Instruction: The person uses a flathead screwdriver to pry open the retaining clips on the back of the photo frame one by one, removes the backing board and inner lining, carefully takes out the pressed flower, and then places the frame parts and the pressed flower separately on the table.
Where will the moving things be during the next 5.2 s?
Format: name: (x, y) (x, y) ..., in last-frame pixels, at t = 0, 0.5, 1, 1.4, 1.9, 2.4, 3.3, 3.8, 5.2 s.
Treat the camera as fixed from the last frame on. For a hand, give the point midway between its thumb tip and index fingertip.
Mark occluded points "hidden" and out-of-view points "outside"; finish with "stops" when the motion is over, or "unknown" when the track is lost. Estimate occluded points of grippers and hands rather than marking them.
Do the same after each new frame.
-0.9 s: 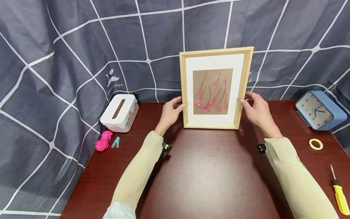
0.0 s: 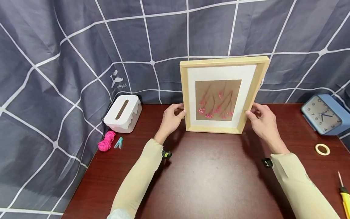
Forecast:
wooden photo frame: (220, 97) (222, 111) (217, 143) (215, 152) (214, 153) stops
left hand: (187, 108) (184, 113) (182, 133) (183, 144) (185, 150) (186, 153) (186, 153) (186, 152) (183, 158)
right hand: (250, 108) (253, 123) (249, 143) (248, 148) (246, 153) (243, 156) stops

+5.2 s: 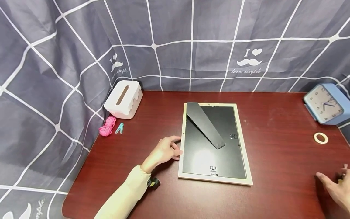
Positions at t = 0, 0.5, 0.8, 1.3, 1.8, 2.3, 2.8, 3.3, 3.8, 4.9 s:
yellow-handled flathead screwdriver: (343, 180) (305, 165) (286, 157) (259, 146) (218, 147) (209, 153) (203, 153) (201, 150) (201, 149) (206, 147)
left hand: (184, 145) (184, 146) (185, 145) (184, 145) (183, 144) (184, 144) (183, 142) (184, 143) (184, 141) (185, 138)

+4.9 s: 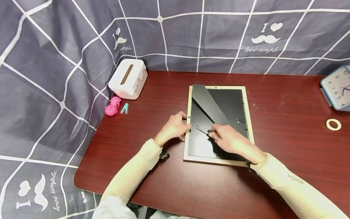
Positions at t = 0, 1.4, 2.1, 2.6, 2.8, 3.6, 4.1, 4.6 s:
wooden photo frame: (218, 123) (229, 128) (229, 129) (229, 129) (229, 129) (229, 130) stops
yellow-handled flathead screwdriver: (212, 132) (205, 129) (203, 127) (200, 128) (199, 128) (199, 129) (211, 130) (217, 122)
left hand: (190, 123) (184, 104) (184, 112) (184, 111) (184, 111) (185, 111) (187, 107) (184, 119)
right hand: (213, 136) (205, 130) (202, 130) (201, 130) (200, 131) (200, 131) (210, 132) (214, 123)

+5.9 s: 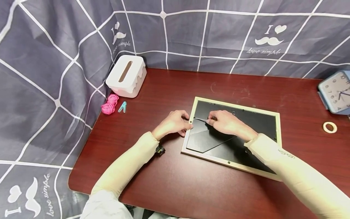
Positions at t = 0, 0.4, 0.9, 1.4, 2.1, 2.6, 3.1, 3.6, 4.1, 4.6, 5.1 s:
wooden photo frame: (235, 135) (235, 135) (234, 135) (235, 135) (235, 135) (236, 136) (236, 136) (231, 135) (229, 129) (234, 134) (231, 131)
yellow-handled flathead screwdriver: (211, 122) (211, 122) (210, 121) (209, 122) (209, 122) (217, 123) (223, 123) (221, 124) (219, 125) (217, 131) (217, 143)
left hand: (193, 124) (193, 125) (192, 125) (192, 125) (192, 126) (199, 104) (204, 104) (196, 109) (188, 119) (190, 133) (194, 140)
right hand: (210, 122) (210, 122) (210, 122) (209, 122) (208, 123) (216, 125) (222, 125) (219, 126) (218, 127) (216, 133) (216, 146)

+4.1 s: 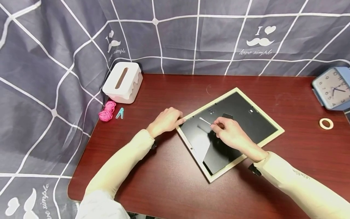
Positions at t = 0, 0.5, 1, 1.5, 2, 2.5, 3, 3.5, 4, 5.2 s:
wooden photo frame: (226, 130) (230, 135) (227, 131) (225, 124) stops
yellow-handled flathead screwdriver: (215, 126) (213, 132) (213, 144) (211, 147) (209, 148) (207, 149) (207, 150) (204, 149) (203, 150) (211, 114)
left hand: (185, 122) (187, 135) (191, 142) (195, 139) (196, 139) (198, 140) (198, 141) (197, 140) (197, 140) (197, 118)
right hand: (214, 128) (211, 135) (212, 147) (211, 149) (209, 150) (208, 152) (208, 152) (208, 157) (205, 157) (212, 116)

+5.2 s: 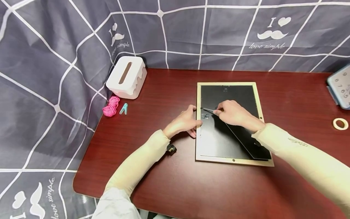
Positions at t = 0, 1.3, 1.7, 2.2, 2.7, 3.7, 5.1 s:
wooden photo frame: (230, 121) (230, 121) (230, 121) (230, 121) (230, 121) (230, 122) (238, 129)
yellow-handled flathead screwdriver: (217, 112) (216, 112) (215, 112) (215, 112) (215, 112) (232, 119) (224, 122)
left hand: (202, 115) (202, 117) (202, 117) (203, 117) (203, 118) (209, 84) (189, 118)
right hand: (217, 113) (217, 114) (217, 113) (216, 113) (214, 113) (230, 121) (222, 124)

